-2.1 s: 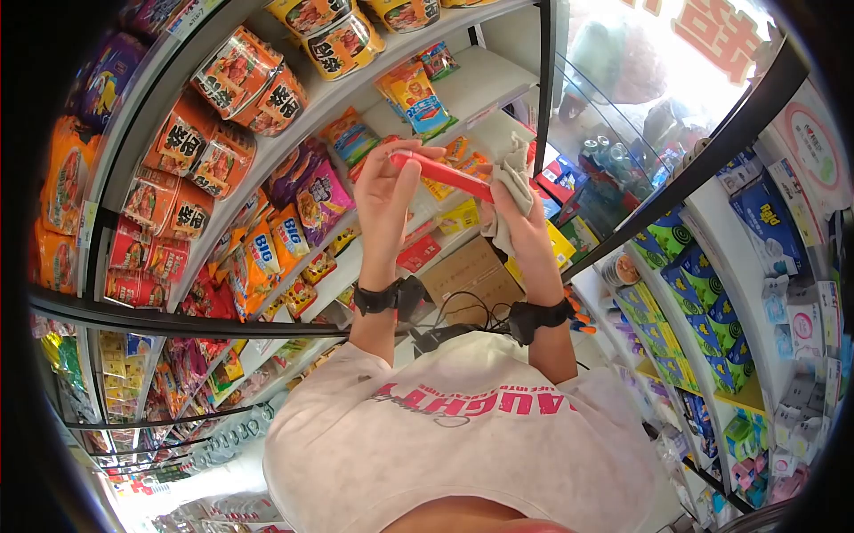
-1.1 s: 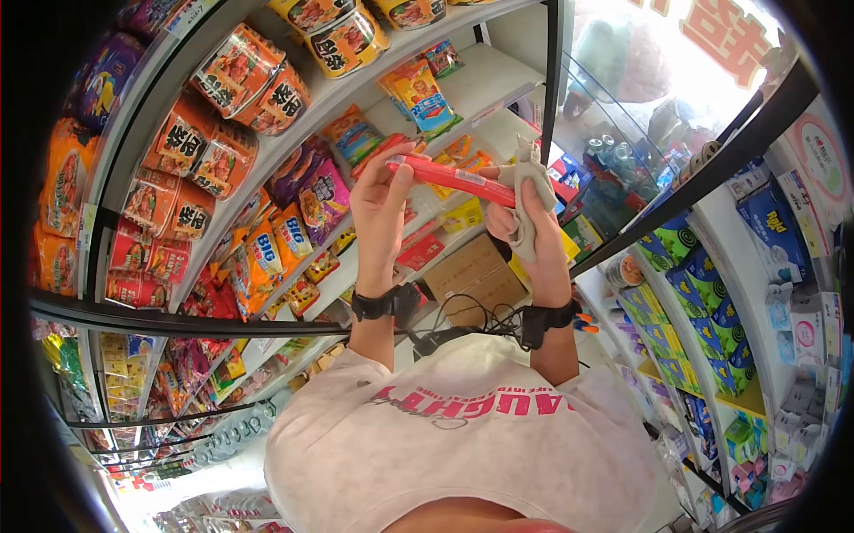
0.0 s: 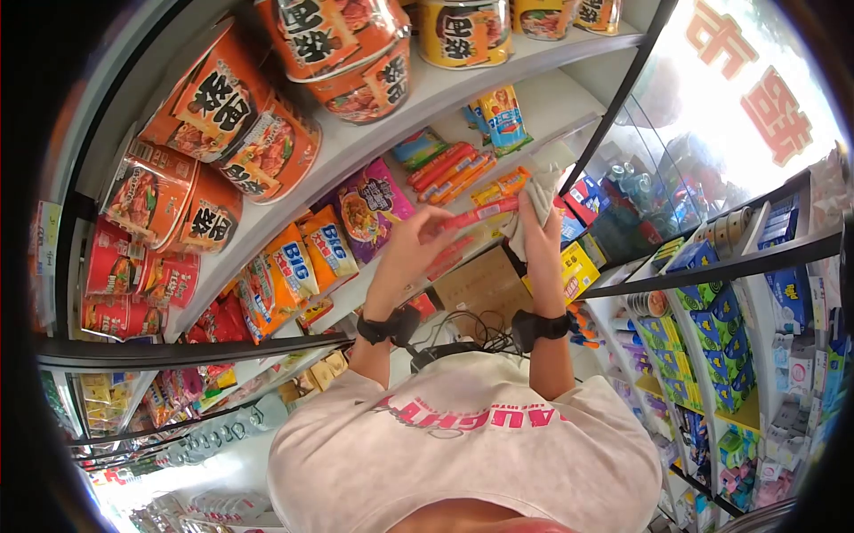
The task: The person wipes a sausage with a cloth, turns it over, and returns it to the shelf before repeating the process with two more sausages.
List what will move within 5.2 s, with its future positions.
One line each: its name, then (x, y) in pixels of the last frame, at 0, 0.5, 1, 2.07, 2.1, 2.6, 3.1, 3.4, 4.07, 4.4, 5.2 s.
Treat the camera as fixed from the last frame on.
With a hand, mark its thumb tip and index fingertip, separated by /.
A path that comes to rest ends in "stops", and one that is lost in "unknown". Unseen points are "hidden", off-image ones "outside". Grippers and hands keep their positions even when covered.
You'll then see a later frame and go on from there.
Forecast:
grey cleaning cloth: (536, 203) (511, 162) (567, 150) (484, 223) (480, 221) (479, 228) (514, 216) (564, 184) (505, 185) (510, 195) (554, 225)
red sausage stick: (480, 213) (453, 183) (443, 165) (443, 167) (443, 167) (443, 167) hidden hidden hidden hidden hidden
red sausage stick: hidden hidden hidden (455, 240) (453, 240) (450, 243) (480, 229) (514, 212) (485, 191) (467, 224) (529, 219)
left hand: (453, 235)/(451, 216) (429, 199)/(427, 182) (433, 181)/(424, 172) (434, 241)/(430, 239) (432, 242)/(428, 240) (444, 256)/(437, 254) (463, 248)/(460, 240) (495, 233)/(497, 220) (460, 242)/(459, 230) (439, 261)/(443, 253) (522, 226)/(521, 217)
right hand: (525, 194)/(518, 189) (496, 166)/(490, 166) (557, 146)/(546, 145) (476, 224)/(477, 221) (473, 225)/(475, 223) (470, 232)/(470, 230) (510, 205)/(503, 204) (569, 160)/(555, 164) (502, 166)/(488, 164) (514, 174)/(498, 170) (541, 250)/(536, 250)

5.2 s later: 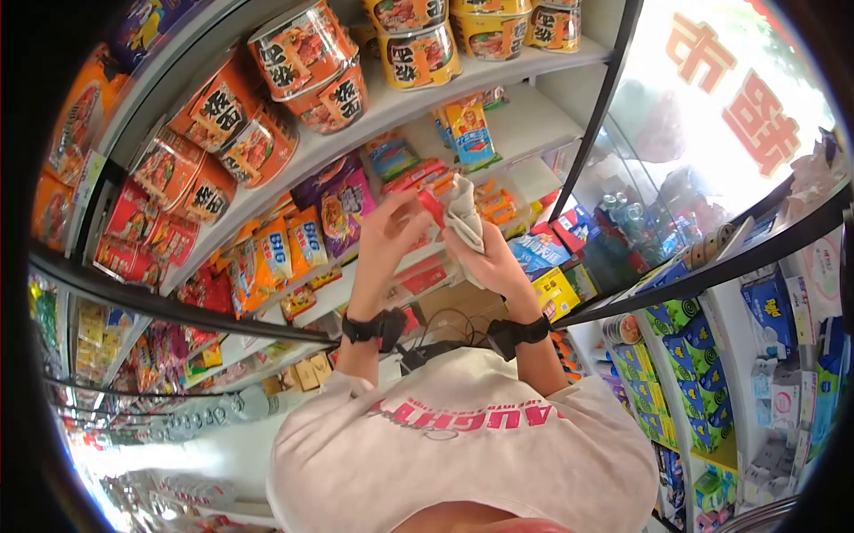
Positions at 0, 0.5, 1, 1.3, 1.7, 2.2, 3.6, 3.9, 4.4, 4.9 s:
grey cleaning cloth: (462, 216) (527, 222) (562, 213) (553, 214) (507, 213) (443, 210) (446, 164) (474, 164) (484, 200) (423, 237)
red sausage stick: (434, 208) (484, 222) (495, 223) (477, 221) (427, 215) (373, 209) (415, 181) (421, 179) (421, 179) hidden
left hand: (423, 213)/(427, 207) (443, 207)/(452, 189) (451, 218)/(454, 211) (425, 212)/(430, 208) (383, 212)/(391, 199) (348, 216)/(351, 204) (403, 199)/(395, 192) (401, 197)/(394, 189) (429, 252)/(428, 251) (403, 250)/(401, 247)
right hand: (446, 237)/(446, 239) (516, 233)/(506, 221) (544, 213)/(543, 203) (533, 213)/(532, 199) (501, 201)/(491, 187) (444, 190)/(440, 186) (443, 177)/(457, 162) (463, 165)/(475, 164) (481, 197)/(481, 195) (422, 240)/(425, 232)

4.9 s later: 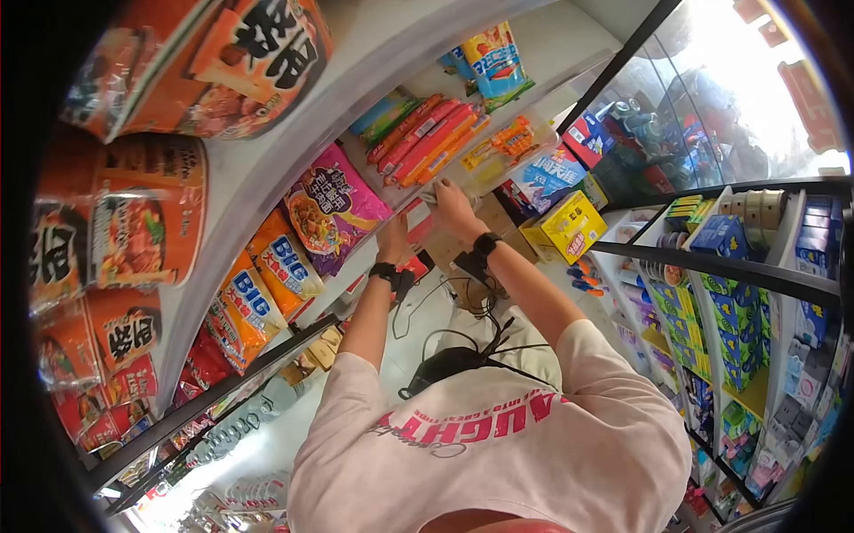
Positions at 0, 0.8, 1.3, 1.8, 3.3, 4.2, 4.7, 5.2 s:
grey cleaning cloth: (432, 196) (515, 207) (540, 235) (478, 227) (636, 325) (633, 357) (488, 298) (423, 249)
red sausage stick: hidden (457, 229) (493, 263) (472, 202) (570, 339) (560, 363) (458, 323) (402, 277)
left hand: (407, 215)/(403, 210) (437, 253)/(435, 246) (470, 295)/(476, 271) (444, 299)/(454, 297) (582, 370)/(572, 332) (560, 406)/(541, 365) (471, 323)/(427, 286) (410, 291)/(392, 262)
right hand: (432, 201)/(433, 189) (511, 204)/(502, 204) (567, 183)/(537, 186) (458, 231)/(444, 229) (635, 351)/(610, 350) (636, 356)/(605, 375) (488, 326)/(451, 302) (411, 267)/(409, 259)

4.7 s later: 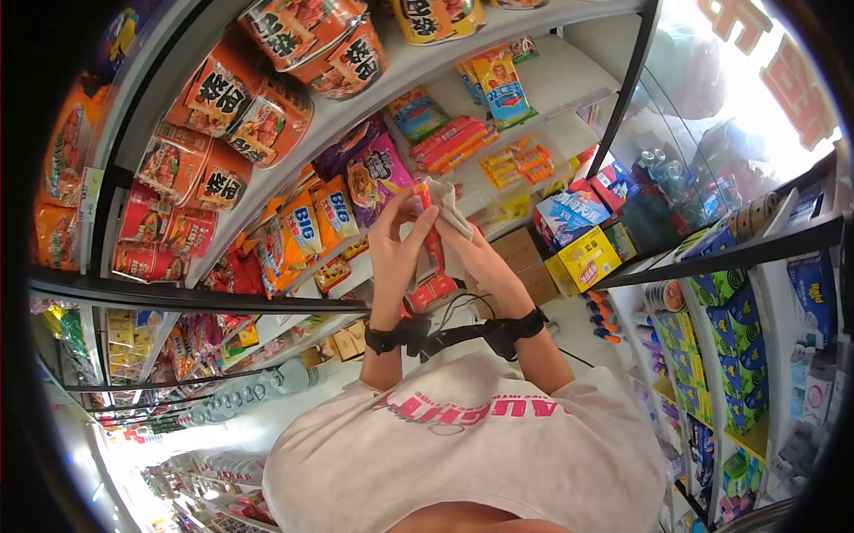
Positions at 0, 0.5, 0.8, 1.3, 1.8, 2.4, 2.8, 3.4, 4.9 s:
grey cleaning cloth: (448, 208) (421, 185) (443, 154) (499, 123) (528, 116) (552, 144) (516, 197) (446, 203) (435, 163)
red sausage stick: (431, 233) (409, 215) (416, 188) (432, 129) (447, 127) (442, 131) (442, 131) (442, 131) hidden
red sausage stick: hidden hidden hidden hidden hidden hidden (450, 195) hidden (398, 197)
left hand: (429, 209)/(411, 189) (410, 218)/(403, 198) (403, 199)/(399, 181) (425, 138)/(420, 129) (439, 130)/(437, 125) (484, 209)/(483, 214) (444, 203)/(441, 202) (439, 208)/(435, 204) (371, 221)/(387, 211)
right hand: (442, 220)/(427, 212) (410, 193)/(412, 194) (432, 163)/(433, 165) (494, 123)/(490, 122) (523, 116)/(516, 119) (543, 145)/(535, 146) (505, 199)/(502, 201) (450, 207)/(450, 193) (447, 150)/(441, 137)

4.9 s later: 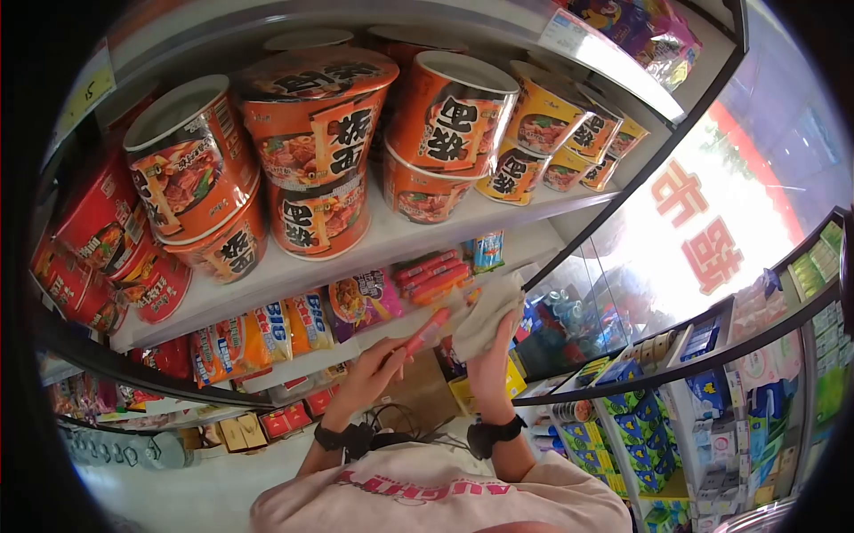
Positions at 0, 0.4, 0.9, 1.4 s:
grey cleaning cloth: (486, 317) (489, 291) (589, 355) (603, 379)
red sausage stick: (426, 333) (453, 347) (561, 382) (570, 403)
left hand: (402, 353)/(413, 344) (437, 357)/(446, 371) (546, 400)/(544, 388) (561, 413)/(552, 417)
right hand: (511, 313)/(488, 292) (493, 296)/(485, 278) (601, 355)/(600, 335) (613, 371)/(603, 362)

